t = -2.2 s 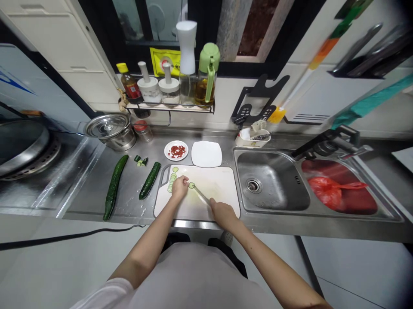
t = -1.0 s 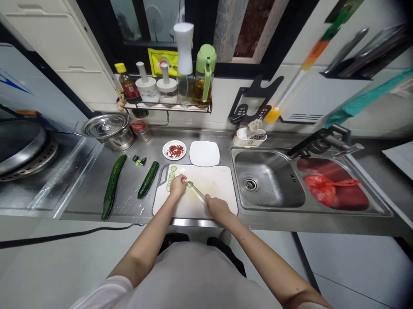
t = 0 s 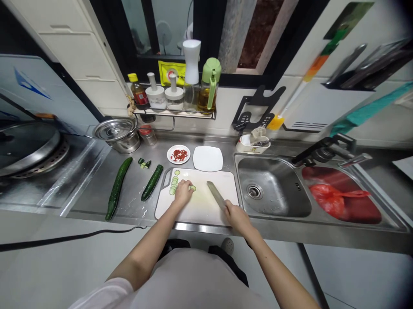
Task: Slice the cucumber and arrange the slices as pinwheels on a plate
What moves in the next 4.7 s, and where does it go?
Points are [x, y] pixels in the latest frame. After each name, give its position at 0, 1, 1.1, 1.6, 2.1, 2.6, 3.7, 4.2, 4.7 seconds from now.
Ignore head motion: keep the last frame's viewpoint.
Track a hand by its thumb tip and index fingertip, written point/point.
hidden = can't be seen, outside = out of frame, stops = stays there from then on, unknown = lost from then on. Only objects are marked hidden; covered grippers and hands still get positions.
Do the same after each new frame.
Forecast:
kitchen knife with black handle: [219, 200] [218, 194] [218, 194] [219, 192] [222, 193] [211, 201] [206, 198] stops
thin cucumber slice: [193, 188] [169, 192] stops
thin cucumber slice: [177, 173] [177, 173] [177, 173] [176, 171] [189, 181] [192, 187] stops
left hand: [192, 188]/[192, 186] [168, 194]/[170, 193] [168, 193]/[170, 191] [177, 172]/[176, 169] [187, 179]/[189, 178] [188, 184]/[190, 183] stops
right hand: [226, 207]/[225, 207] [225, 200]/[226, 201] [225, 201]/[226, 201] [225, 202]/[225, 201] [226, 202]/[226, 200] [216, 208]/[215, 208] [216, 208]/[213, 207] [214, 206]/[211, 204] [214, 205]/[210, 203]

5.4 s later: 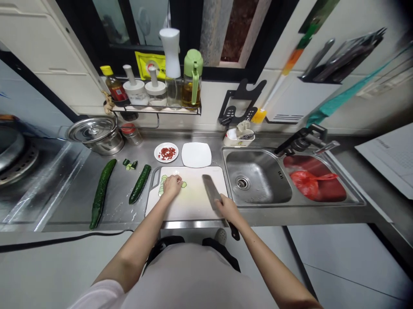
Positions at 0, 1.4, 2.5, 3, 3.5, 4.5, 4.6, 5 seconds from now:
kitchen knife with black handle: [216, 200] [220, 187] [221, 180] stops
white square plate: [196, 154] [196, 154] [197, 156] [192, 179] [192, 182] stops
thin cucumber slice: [184, 184] [168, 182] hidden hidden hidden hidden hidden [162, 196]
left hand: [182, 181]/[181, 180] [172, 182]/[172, 179] [181, 167]/[181, 164] [174, 191]/[174, 186] [173, 195]/[174, 190] [175, 194]/[173, 189] [172, 194]/[170, 189] [162, 198]/[161, 195]
right hand: [217, 199]/[218, 200] [222, 188]/[227, 184] [214, 162]/[212, 160] [211, 185]/[209, 183] [210, 189]/[209, 188] [210, 190]/[210, 189] [210, 190]/[210, 186] [209, 167]/[209, 165]

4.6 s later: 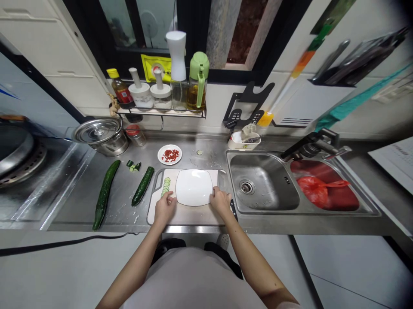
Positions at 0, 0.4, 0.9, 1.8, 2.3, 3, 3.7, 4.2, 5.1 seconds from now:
thin cucumber slice: hidden [164, 199] [164, 199] [164, 199] [164, 199] [166, 194] [182, 190] [187, 188] [192, 180]
small pale cucumber slice: [199, 153] [199, 153] [199, 149] [184, 155] [116, 176] stops
left hand: [174, 198]/[172, 192] [164, 202]/[163, 198] [162, 201]/[161, 198] [159, 203]/[159, 200] [163, 198]/[159, 197] [165, 194]/[164, 193] [180, 185]/[183, 194] [188, 187]/[187, 191] [194, 181]/[190, 182]
right hand: [213, 194]/[213, 191] [212, 171]/[212, 169] [201, 153]/[198, 151] [185, 152]/[185, 152] [164, 163]/[162, 159] [175, 191]/[172, 189] [185, 188]/[184, 190] [190, 190]/[187, 190] [193, 183]/[193, 186]

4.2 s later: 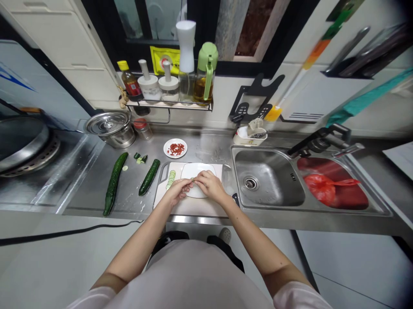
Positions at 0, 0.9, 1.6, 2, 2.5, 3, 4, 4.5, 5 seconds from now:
thin cucumber slice: [193, 180] [197, 174] [197, 172] [197, 172] [198, 170] [198, 167] stops
left hand: [194, 179]/[192, 183] [200, 175]/[196, 176] [196, 174]/[195, 173] [196, 173]/[197, 172] [197, 170]/[198, 169] [197, 167]/[198, 166] [194, 167]/[196, 166] [183, 183]/[183, 181] [165, 194]/[165, 192]
right hand: [195, 182]/[193, 182] [198, 177]/[198, 180] [200, 174]/[199, 174] [199, 177]/[199, 177] [200, 174]/[200, 173] [200, 172]/[200, 171] [200, 171]/[200, 170] stops

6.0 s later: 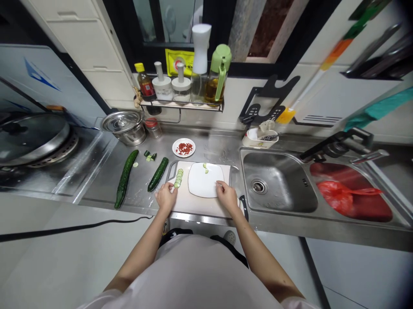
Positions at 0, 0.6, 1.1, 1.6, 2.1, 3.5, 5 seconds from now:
thin cucumber slice: [177, 185] [177, 184] [184, 182] [201, 180] [202, 181] [203, 178] [205, 168]
left hand: [175, 188]/[173, 186] [176, 186]/[174, 183] [183, 181]/[180, 181] [198, 177]/[194, 177] [202, 179]/[198, 171] [204, 180]/[200, 174] [202, 169]/[203, 168]
right hand: [218, 185]/[217, 183] [217, 186]/[214, 183] [211, 183]/[208, 181] [203, 177]/[202, 179] [204, 180]/[203, 182] [206, 180]/[207, 181] [209, 167]/[208, 166]

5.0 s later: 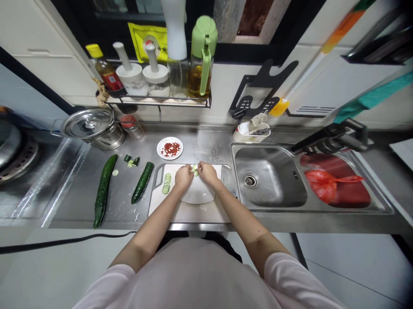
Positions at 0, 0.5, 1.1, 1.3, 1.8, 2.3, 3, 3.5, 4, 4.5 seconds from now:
thin cucumber slice: [165, 191] [165, 191] [165, 191] [165, 191] [165, 191] [165, 190] [165, 190] [182, 190] [193, 188] [193, 189]
left hand: [191, 172]/[193, 170] [193, 169]/[192, 168] [195, 169]/[193, 170] [194, 169]/[193, 170] [194, 168]/[195, 169] [179, 171]/[179, 169] [165, 191]/[162, 191] [180, 190]/[178, 187] [187, 185]/[187, 186] [192, 188]/[190, 182]
right hand: [199, 168]/[198, 167] [202, 169]/[202, 169] [201, 170]/[203, 170] [200, 171]/[202, 171] [205, 174]/[206, 177] [209, 178]/[209, 179] [210, 187]/[209, 187] [200, 191]/[199, 189] [197, 188]/[194, 188] [196, 190]/[194, 191]

